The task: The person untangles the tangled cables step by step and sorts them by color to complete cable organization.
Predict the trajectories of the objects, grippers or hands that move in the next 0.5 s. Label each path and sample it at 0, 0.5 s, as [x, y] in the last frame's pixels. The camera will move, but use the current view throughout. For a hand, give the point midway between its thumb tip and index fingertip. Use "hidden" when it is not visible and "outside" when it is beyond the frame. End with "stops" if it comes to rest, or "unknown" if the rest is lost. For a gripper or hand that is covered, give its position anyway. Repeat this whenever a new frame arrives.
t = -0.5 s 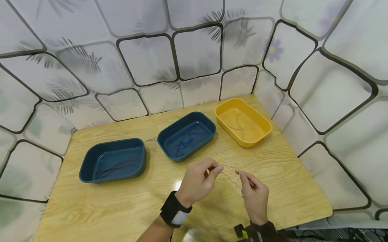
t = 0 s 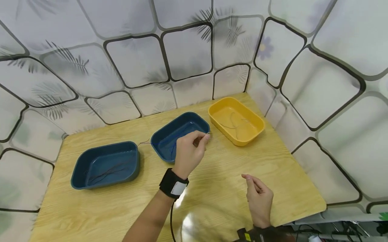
thin yellow cable: [219, 138] [233, 128]
left hand: [209, 138] [226, 125]

